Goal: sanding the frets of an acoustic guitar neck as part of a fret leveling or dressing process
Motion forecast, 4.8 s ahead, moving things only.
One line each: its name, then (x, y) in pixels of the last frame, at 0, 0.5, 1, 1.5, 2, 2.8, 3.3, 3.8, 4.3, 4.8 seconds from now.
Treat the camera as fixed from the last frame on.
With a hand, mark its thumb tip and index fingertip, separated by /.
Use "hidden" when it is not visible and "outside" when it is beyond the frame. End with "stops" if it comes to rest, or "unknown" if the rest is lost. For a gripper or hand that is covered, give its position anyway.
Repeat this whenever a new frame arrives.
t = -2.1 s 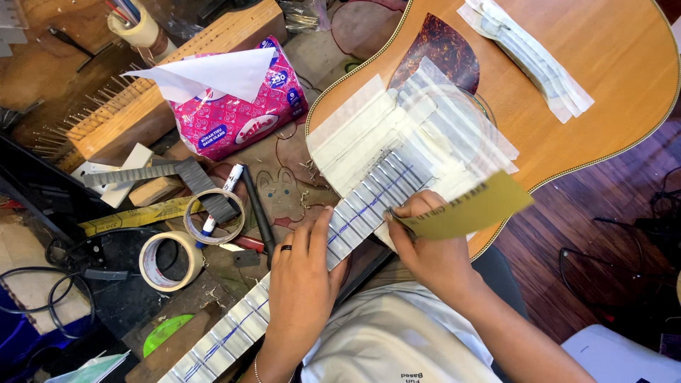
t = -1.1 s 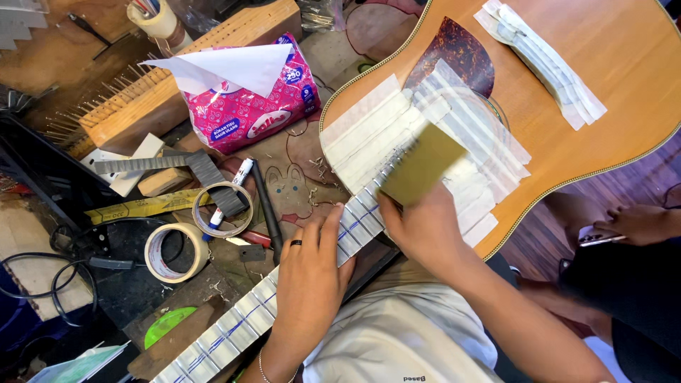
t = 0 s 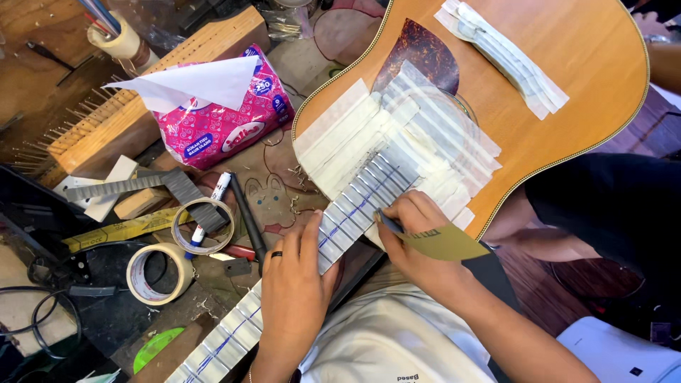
yellow-backed gray sandpaper strip: (438, 242) (417, 201) (340, 172) (408, 185) (481, 236) (491, 231) (484, 235) (476, 258) (468, 267) (458, 260)
right hand: (379, 218)/(390, 219) (370, 206)/(379, 210) (355, 192)/(366, 192) (368, 200)/(376, 210) (390, 223)/(398, 229) (398, 217)/(401, 219) (394, 223)/(399, 219) (395, 221)/(395, 214) (393, 221)/(393, 212) (391, 221)/(389, 213)

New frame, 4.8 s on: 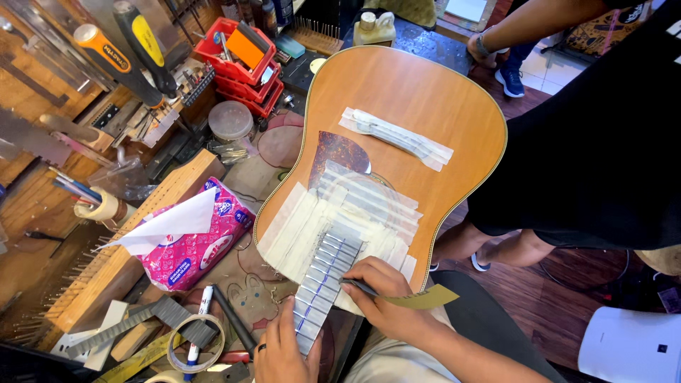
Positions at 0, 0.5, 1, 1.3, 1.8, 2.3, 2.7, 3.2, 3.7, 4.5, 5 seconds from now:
yellow-backed gray sandpaper strip: (408, 300) (401, 295) (399, 294) (404, 297) (404, 288) (415, 290) (415, 279) (415, 280) (409, 277) stops
right hand: (347, 285)/(345, 279) (349, 281)/(348, 275) (350, 280)/(350, 275) (353, 280)/(353, 274) (353, 281)/(354, 277) (347, 289)/(346, 283) (348, 288)/(346, 278) (346, 289)/(347, 280) (345, 296)/(343, 287) (344, 300)/(343, 292) (343, 301)/(342, 292)

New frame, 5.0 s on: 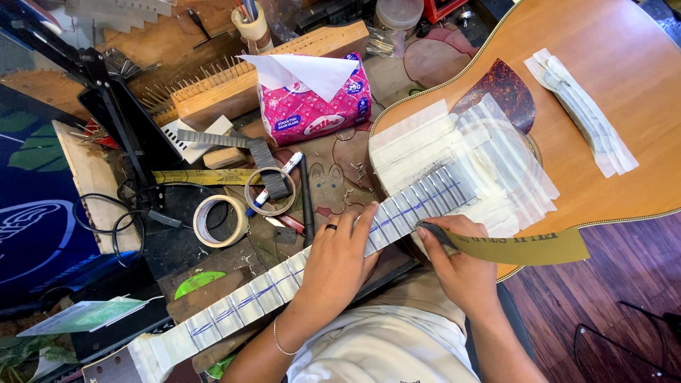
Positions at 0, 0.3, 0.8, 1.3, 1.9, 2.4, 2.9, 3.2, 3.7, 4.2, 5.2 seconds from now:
yellow-backed gray sandpaper strip: (509, 249) (508, 248) (509, 247) (507, 249) (507, 252) (502, 247) (502, 247) (506, 252) (505, 249) (508, 244) (507, 230)
left hand: (374, 254)/(374, 204) (375, 252)/(373, 203) (374, 253)/(374, 204) (375, 254)/(374, 204) (377, 253)/(375, 204) (374, 251)/(372, 204) (374, 252)/(373, 205) (373, 252)/(373, 205) (372, 249)/(371, 199) (375, 254)/(376, 205) (420, 230)/(414, 205)

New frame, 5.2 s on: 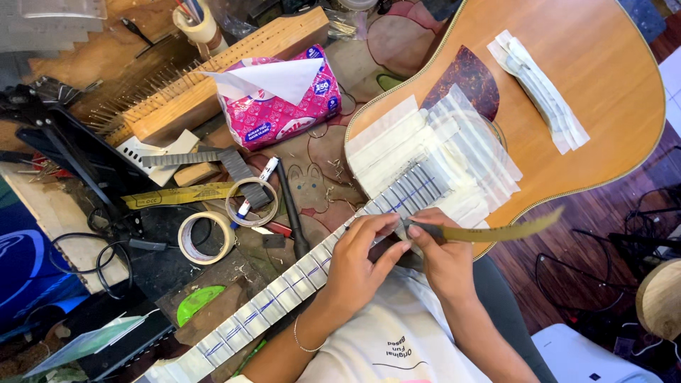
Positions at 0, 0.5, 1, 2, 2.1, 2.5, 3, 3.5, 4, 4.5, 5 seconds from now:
yellow-backed gray sandpaper strip: (481, 233) (466, 229) (488, 251) (461, 250) (478, 257) (476, 225) (472, 232) (474, 249) (482, 244) (477, 247) (480, 241)
left hand: (405, 243)/(397, 219) (417, 241)/(409, 219) (395, 233)/(381, 198) stops
right hand: (412, 230)/(415, 222) (418, 230)/(419, 228) (414, 223)/(417, 218) (403, 206)/(408, 205) (410, 217)/(417, 214) (406, 208)/(410, 206) (402, 207)/(409, 204) (406, 216)/(413, 214) stops

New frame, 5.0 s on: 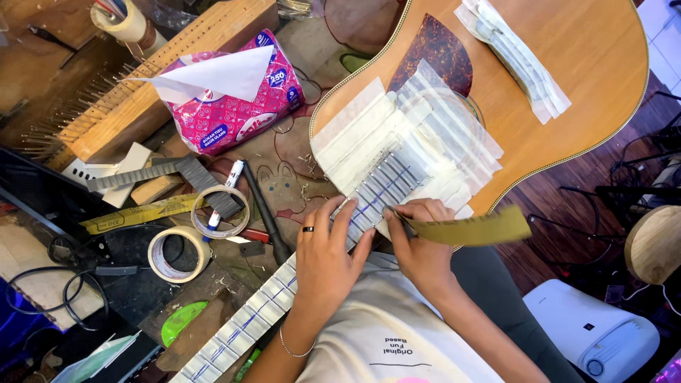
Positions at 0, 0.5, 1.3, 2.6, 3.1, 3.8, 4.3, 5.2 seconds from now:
yellow-backed gray sandpaper strip: (464, 230) (456, 217) (446, 224) (387, 165) (426, 202) (402, 172) (454, 272) (351, 229)
right hand: (387, 214)/(393, 211) (384, 205)/(388, 203) (381, 206)/(388, 203) (357, 180)/(369, 178) (373, 196)/(380, 195) (356, 179)/(371, 185) (400, 215)/(404, 205) (383, 184)/(371, 182)

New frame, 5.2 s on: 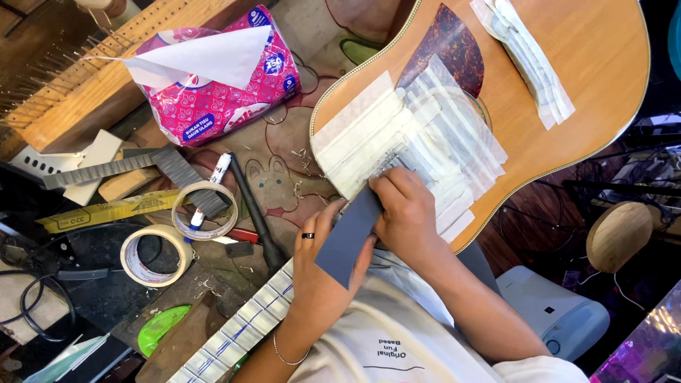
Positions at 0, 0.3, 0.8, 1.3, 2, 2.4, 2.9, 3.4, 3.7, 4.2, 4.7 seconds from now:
yellow-backed gray sandpaper strip: (350, 236) (388, 276) (401, 276) (396, 273) (360, 266) (393, 279) (394, 274) (338, 229) (365, 277) (373, 279) (377, 282)
right hand: (385, 189)/(373, 186) (397, 215)/(400, 210) (401, 219)/(402, 213) (398, 219)/(400, 212) (392, 209)/(388, 200) (401, 222)/(402, 213) (403, 217)/(396, 215) (382, 190)/(368, 184) (407, 220)/(393, 218) (401, 221)/(398, 214) (401, 220)/(400, 211)

